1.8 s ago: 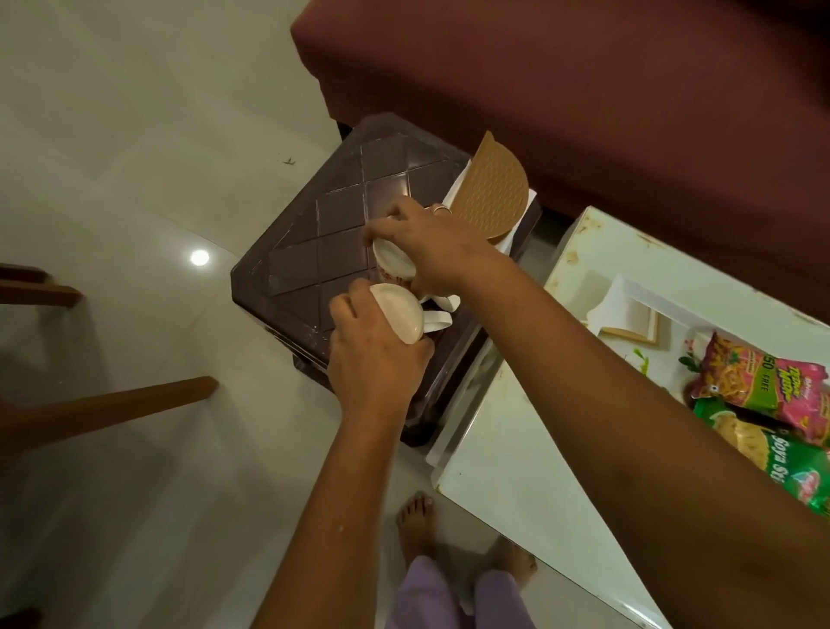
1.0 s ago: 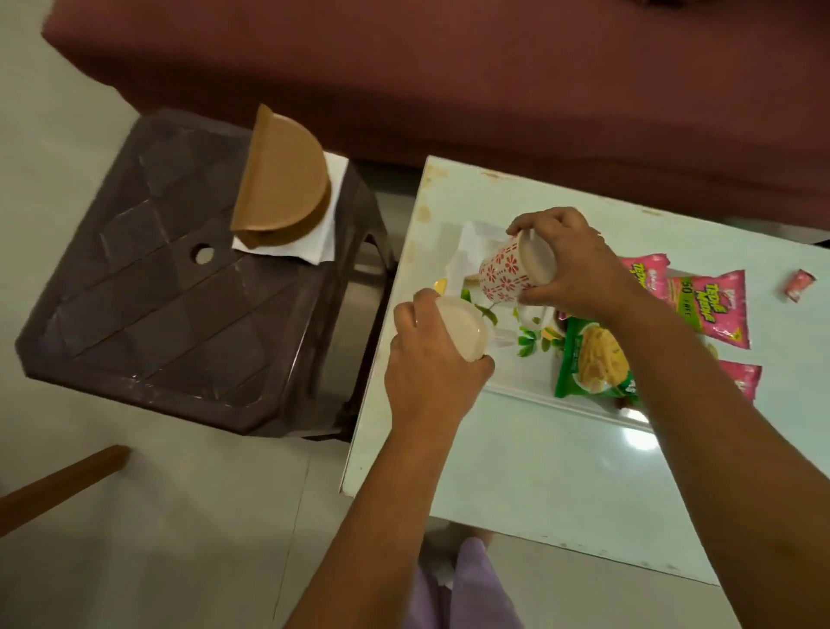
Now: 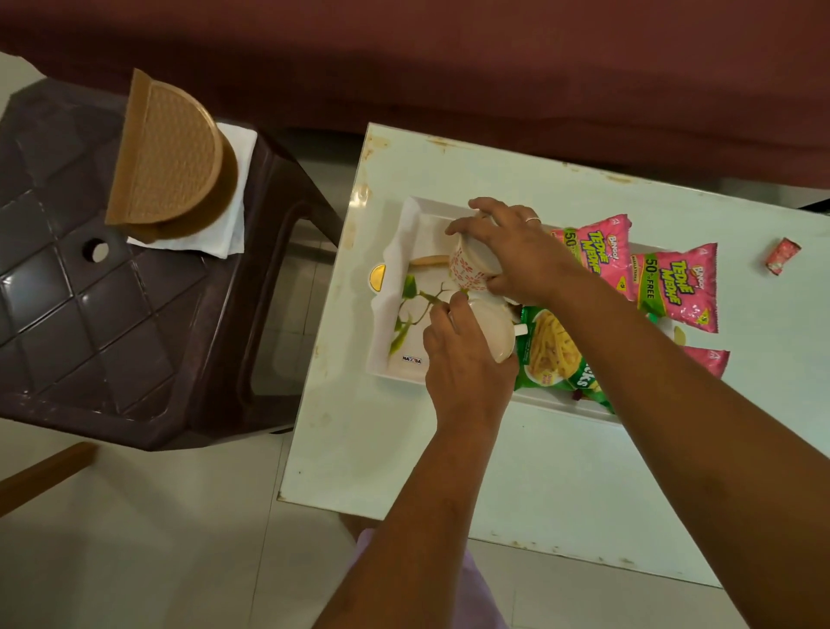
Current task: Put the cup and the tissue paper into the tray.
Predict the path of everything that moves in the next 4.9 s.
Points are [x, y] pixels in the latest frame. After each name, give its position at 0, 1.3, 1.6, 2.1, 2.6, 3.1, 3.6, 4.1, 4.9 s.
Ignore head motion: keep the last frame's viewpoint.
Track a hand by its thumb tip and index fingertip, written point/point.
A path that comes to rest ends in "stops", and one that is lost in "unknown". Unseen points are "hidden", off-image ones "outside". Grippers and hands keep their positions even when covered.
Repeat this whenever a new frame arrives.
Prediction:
white mug with red flowers: [490, 328] [468, 327] [473, 327] [481, 323] [484, 323] [501, 327] stops
white mug with red flowers: [473, 261] [502, 246] [501, 250] stops
brown semicircular napkin holder: [170, 160] [170, 160] [170, 160] [170, 160] [170, 160] [170, 160] [171, 151] [297, 173] [430, 286]
left hand: [515, 350]/[461, 292] [538, 275]/[504, 212] [535, 263]/[498, 207] [488, 261]/[473, 214] [486, 260]/[474, 212] [286, 227]/[271, 187] [137, 198]/[111, 158] [265, 242]/[273, 212] [412, 313]/[409, 292]
right hand: [494, 284]/[454, 226] [451, 348]/[489, 292] [458, 351]/[490, 293] [456, 348]/[527, 301] [457, 347]/[528, 299] [401, 282]/[458, 221] [196, 180]/[210, 162] [272, 190]/[284, 182] [403, 325]/[428, 285]

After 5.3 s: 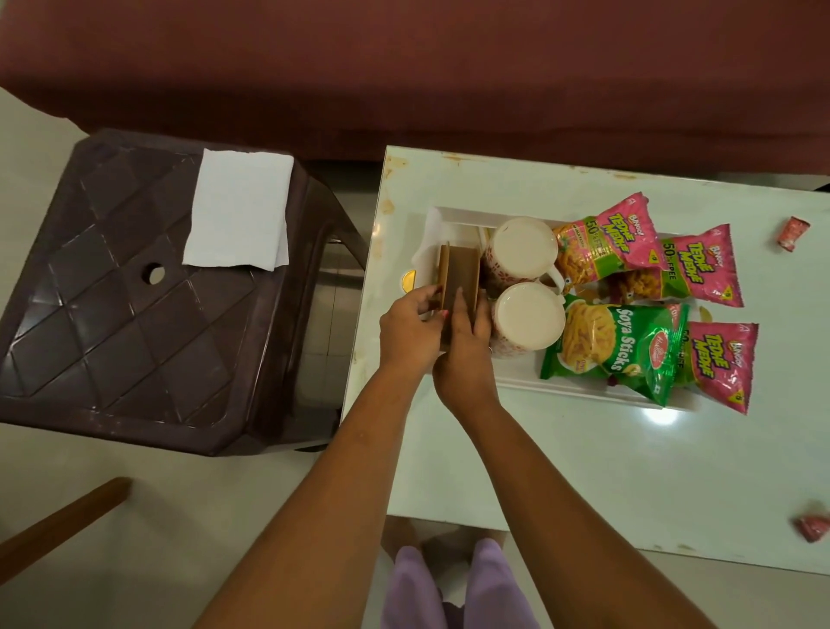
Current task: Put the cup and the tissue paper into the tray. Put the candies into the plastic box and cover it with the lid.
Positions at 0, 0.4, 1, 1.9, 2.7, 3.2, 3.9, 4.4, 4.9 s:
white tissue paper: [239, 209] [239, 209] [236, 202] [356, 260] [462, 258] [465, 264] [743, 358] stops
white serving tray: [560, 309] [560, 309] [560, 309] [560, 309] [560, 309] [560, 309] [569, 308] [573, 307] [664, 322]
left hand: [445, 306]/[436, 282] [369, 280]/[357, 255] [235, 233]/[208, 211] [324, 265]/[333, 255] [452, 289]/[451, 278] [446, 289]/[447, 280] [421, 273]/[405, 274] [423, 257]/[429, 262] [509, 276]/[511, 274]
right hand: [440, 345]/[463, 285] [428, 335]/[428, 283] [260, 229]/[272, 205] [377, 270]/[378, 263] [473, 298]/[469, 287] [468, 303]/[462, 289] [759, 317]/[747, 323] [730, 305]/[692, 321] outside/[787, 318]

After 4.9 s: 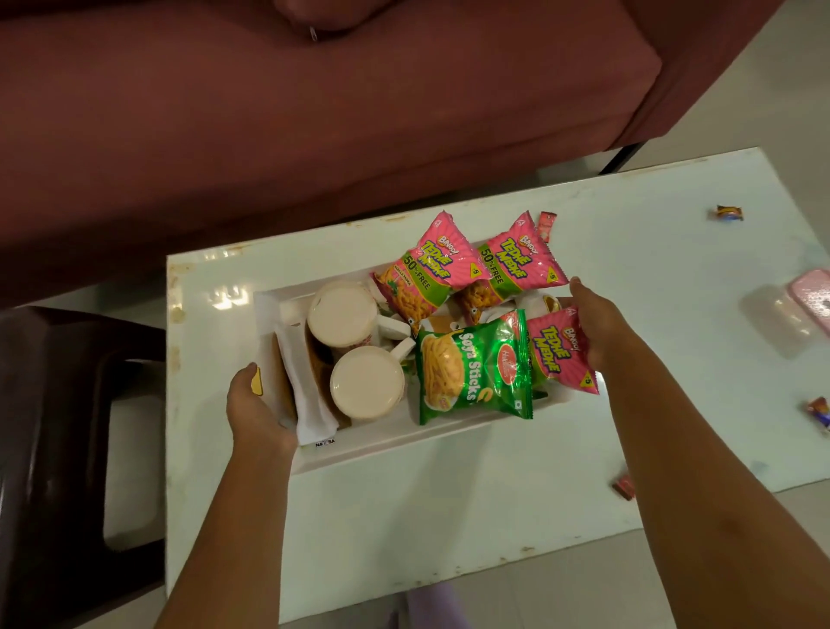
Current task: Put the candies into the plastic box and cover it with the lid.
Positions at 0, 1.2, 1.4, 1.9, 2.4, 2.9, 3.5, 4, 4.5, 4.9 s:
white serving tray: [418, 357] [596, 339] [590, 343] [589, 342] stops
pink plastic lid: [817, 298] [817, 298] [817, 298] [817, 298] [817, 298] [817, 298] [805, 299] [809, 290] [821, 282] [817, 282]
clear plastic box: [801, 311] [801, 311] [801, 311] [801, 311] [801, 311] [801, 311] [780, 309] [773, 298] [783, 282] [744, 289]
left hand: [264, 363]/[282, 354] [470, 331]/[458, 330] [469, 335]/[454, 336] [474, 339]/[461, 340] [520, 298]/[477, 291] [651, 254]/[639, 270] [810, 325]/[825, 317] outside/[820, 261] outside/[789, 252] [778, 252]/[751, 260]
right hand: [567, 282]/[546, 307] [746, 280]/[724, 316] [735, 281]/[715, 317] [731, 282]/[724, 311] [725, 281]/[744, 281] [717, 270]/[708, 252] [793, 323]/outside [809, 286]/[829, 261] outside/[827, 256] outside

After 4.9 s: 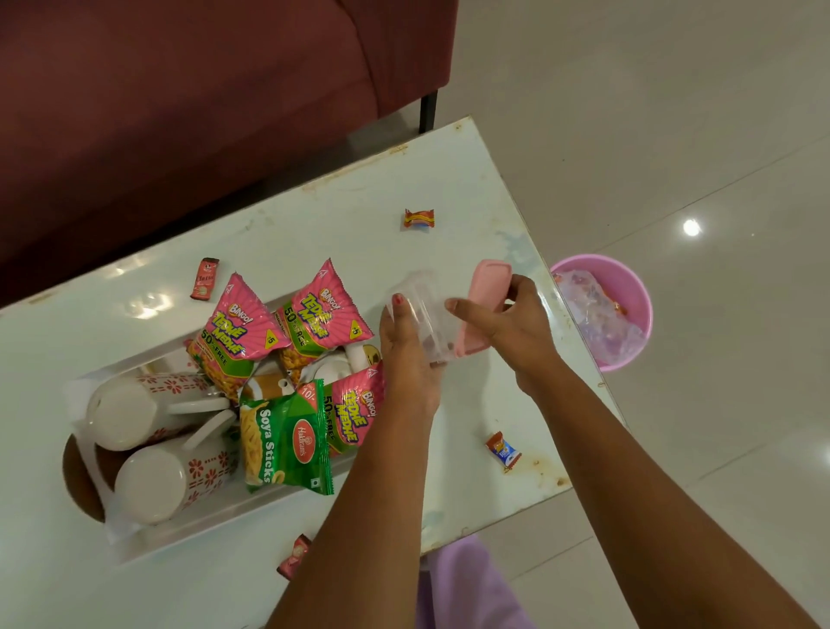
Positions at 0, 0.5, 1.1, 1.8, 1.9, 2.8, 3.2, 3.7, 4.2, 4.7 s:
pink plastic lid: [484, 305] [504, 288] [515, 290] stops
clear plastic box: [424, 318] [434, 318] [451, 331] [448, 345] stops
red twist-wrapped candy: [294, 558] [294, 558] [294, 558] [307, 549] [309, 548] [432, 381] [456, 318] [437, 325] stops
blue and orange wrapped candy: [503, 450] [503, 450] [503, 450] [492, 447] [485, 444] [478, 344] [471, 333] [470, 341] stops
gold and blue wrapped candy: [419, 219] [419, 219] [419, 219] [419, 219] [419, 219] [419, 219] [419, 219] [418, 217] [361, 218] [295, 220]
left hand: [399, 294]/[409, 291] [388, 309]/[428, 302] [429, 366]/[423, 342] [331, 555]/[324, 531] [316, 560]/[301, 533] [432, 383]/[427, 383] [449, 328]/[447, 324] [382, 257]/[384, 251] [276, 258]/[290, 246] [199, 293]/[200, 267]
right hand: [457, 294]/[494, 279] [484, 300]/[517, 270] [478, 326]/[481, 303] [491, 461]/[489, 432] [488, 462]/[484, 437] [470, 358]/[468, 349] [471, 334]/[471, 320] [430, 261]/[412, 220] [383, 254]/[368, 237] [294, 228]/[276, 218]

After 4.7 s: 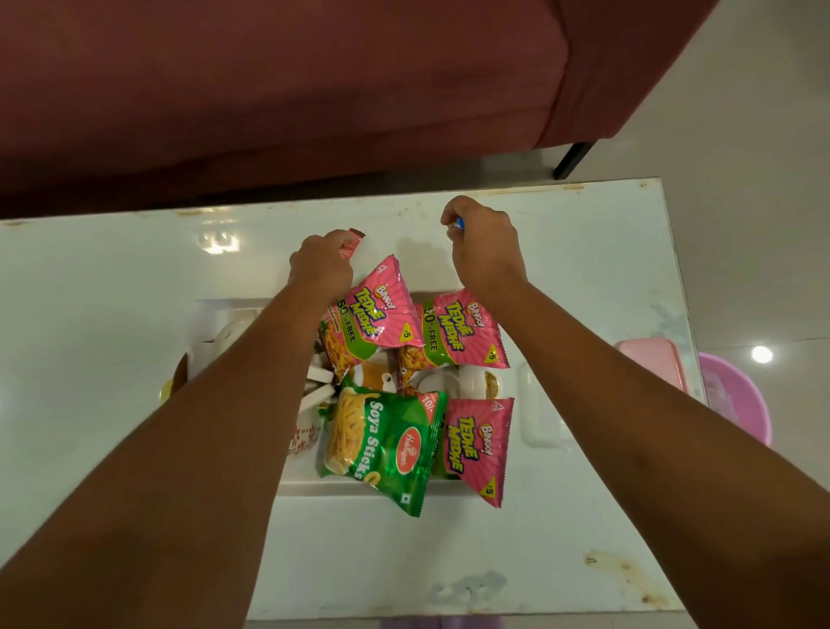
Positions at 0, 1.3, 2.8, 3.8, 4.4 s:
pink plastic lid: [652, 367] [652, 367] [571, 389] [566, 387] [571, 392]
gold and blue wrapped candy: [458, 223] [607, 384] hidden hidden hidden
flat red wrapped candy: [350, 243] [578, 396] hidden hidden hidden
left hand: [342, 261]/[348, 236] [563, 385]/[564, 379] [560, 406]/[548, 375] [570, 398]/[542, 349] [575, 400]/[550, 358]
right hand: [463, 232]/[449, 217] [603, 389]/[609, 377] [578, 411]/[630, 379] [628, 393]/[624, 363] [614, 387]/[615, 389]

